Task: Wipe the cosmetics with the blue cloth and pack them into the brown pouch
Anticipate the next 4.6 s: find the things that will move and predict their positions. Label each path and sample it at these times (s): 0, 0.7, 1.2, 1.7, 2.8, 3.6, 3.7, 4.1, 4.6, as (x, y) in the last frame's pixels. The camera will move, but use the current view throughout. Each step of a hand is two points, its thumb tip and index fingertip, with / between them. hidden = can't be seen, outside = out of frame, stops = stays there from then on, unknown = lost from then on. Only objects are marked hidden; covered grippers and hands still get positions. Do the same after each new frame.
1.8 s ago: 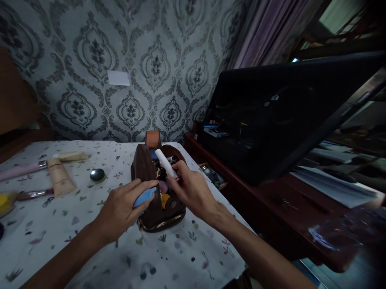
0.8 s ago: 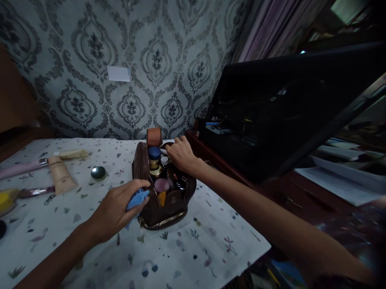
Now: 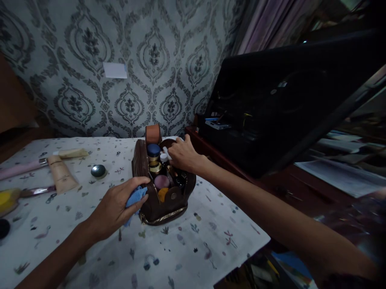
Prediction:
pale lavender tube: hidden hidden hidden hidden (173, 158) (165, 150) (165, 150) (167, 152) (168, 153)
right hand: (171, 156)/(171, 154) (158, 214)/(166, 208) (159, 177)/(157, 182) (149, 176)/(147, 173) (179, 160)/(178, 157) (172, 162)/(167, 160) (175, 158)/(169, 155) (168, 167)/(171, 163) (176, 158)/(174, 158)

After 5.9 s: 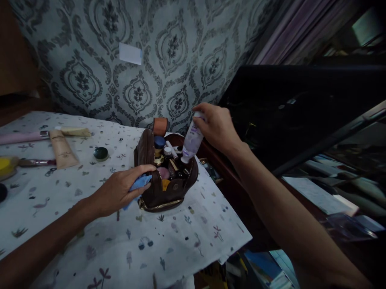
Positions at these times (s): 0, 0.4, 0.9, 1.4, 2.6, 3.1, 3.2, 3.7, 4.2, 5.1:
blue cloth: (140, 184) (140, 184) (140, 184) (141, 184) (141, 183) (140, 183) (140, 183) (138, 185) (122, 180) (70, 157)
pale lavender tube: (192, 139) (179, 153) (174, 149) (174, 149) (169, 146) (179, 156) stops
left hand: (148, 182)/(156, 169) (148, 182)/(156, 169) (148, 183)/(157, 169) (148, 183)/(157, 168) (149, 184)/(156, 168) (149, 183)/(157, 169) (150, 183)/(158, 168) (147, 185)/(155, 167) (131, 177)/(133, 162) (73, 158)/(69, 149)
right hand: (195, 117)/(192, 110) (174, 130)/(170, 129) (175, 142)/(174, 143) (180, 147)/(176, 148) (170, 156)/(170, 149) (162, 166)/(165, 175) (164, 172)/(160, 177) (141, 239)/(130, 242) (106, 221)/(108, 223) (108, 211)/(103, 219)

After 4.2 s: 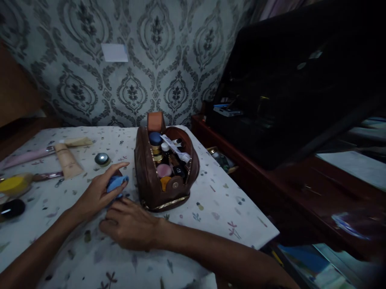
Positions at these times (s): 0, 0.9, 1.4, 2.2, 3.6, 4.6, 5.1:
blue cloth: (116, 185) (74, 167) (69, 171) (70, 168) hidden (101, 202) (81, 197)
cream-yellow tube with white cap: (77, 142) (77, 142) (77, 142) (77, 142) (87, 139) (110, 194) (105, 204)
left hand: (125, 181)/(128, 164) (77, 168)/(73, 160) (72, 162)/(62, 155) (73, 159)/(67, 163) (92, 140)/(88, 134) (102, 197)/(109, 189) (80, 188)/(90, 179)
right hand: (106, 227)/(109, 228) (110, 216)/(105, 225) (110, 217)/(105, 225) (109, 217)/(103, 226) (112, 217)/(105, 224) (102, 201)/(108, 202) (104, 204)/(113, 208)

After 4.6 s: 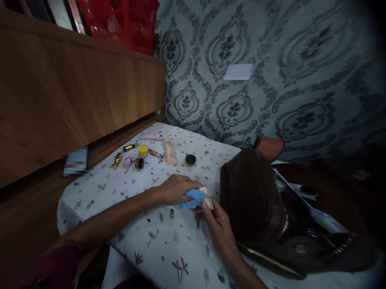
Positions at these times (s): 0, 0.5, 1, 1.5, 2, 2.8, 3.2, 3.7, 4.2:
blue cloth: (193, 198) (179, 183) (184, 183) (181, 183) (185, 186) (181, 190) (180, 190) (184, 185) (186, 182)
cream-yellow tube with white cap: (206, 197) (194, 201) (198, 199) (199, 203) (194, 208) (203, 204) (205, 203) (207, 204) (209, 204)
left hand: (197, 195)/(201, 191) (182, 176)/(189, 174) (188, 188)/(195, 178) (190, 183)/(187, 189) (191, 186)/(186, 191) (193, 180)/(194, 190) (192, 185)/(189, 192) (191, 193)/(191, 188) (195, 188)/(195, 180)
right hand: (203, 201)/(198, 202) (199, 203)/(196, 209) (206, 198)/(200, 197) (198, 205)/(198, 199) (194, 215)/(194, 202) (204, 211)/(205, 201) (206, 209)/(206, 201) (216, 204)/(204, 206) (215, 205)/(204, 205)

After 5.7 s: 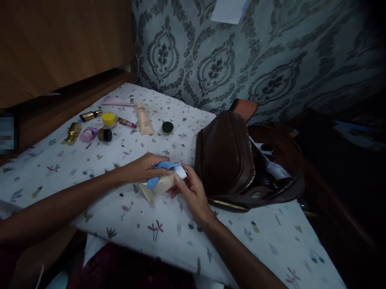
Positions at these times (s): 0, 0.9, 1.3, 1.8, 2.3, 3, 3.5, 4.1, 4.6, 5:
blue cloth: (162, 170) (162, 153) (169, 152) (157, 166) (160, 149) (227, 182) (225, 184) (223, 183) (222, 183) (225, 182)
cream-yellow tube with white cap: (163, 184) (168, 167) (177, 164) (175, 156) (177, 167) (301, 229) (376, 146) (248, 121) hidden hidden
left hand: (173, 173)/(163, 175) (158, 156)/(168, 155) (163, 162)/(166, 160) (175, 156)/(170, 160) (180, 146)/(169, 153) (220, 164)/(253, 166) (211, 165)/(250, 165) (212, 166)/(247, 164) (212, 168)/(245, 165) (215, 166)/(250, 164)
right hand: (176, 174)/(175, 165) (182, 170)/(183, 162) (184, 169)/(187, 167) (182, 173)/(189, 168) (180, 181)/(180, 174) (320, 233)/(316, 208) outside (256, 122)/(248, 123) (238, 133)/(232, 129) (243, 122)/(236, 132)

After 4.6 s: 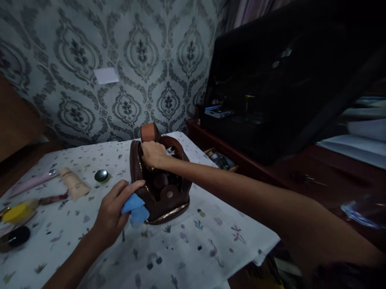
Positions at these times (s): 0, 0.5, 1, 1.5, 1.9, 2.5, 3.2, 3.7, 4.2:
blue cloth: (135, 208) (135, 206) (103, 211) (104, 201) (105, 180) (97, 186) (98, 218) (90, 219) (85, 226)
small jar with dark green lid: (102, 176) (102, 176) (102, 176) (102, 176) (99, 175) (100, 179) (112, 211) (106, 216) (102, 217)
left hand: (125, 200)/(143, 182) (123, 198)/(145, 180) (97, 208)/(106, 202) (100, 206)/(103, 199) (104, 185)/(104, 169) (102, 186)/(103, 175) (104, 210)/(111, 202) (98, 203)/(102, 208) (97, 200)/(104, 206)
right hand: (144, 155)/(142, 154) (139, 148)/(140, 157) (111, 248)/(135, 258) (97, 215)/(102, 227) (93, 222)/(102, 233) (101, 220)/(102, 226) (103, 226)/(105, 206) (99, 232)/(102, 209) (95, 233)/(96, 207)

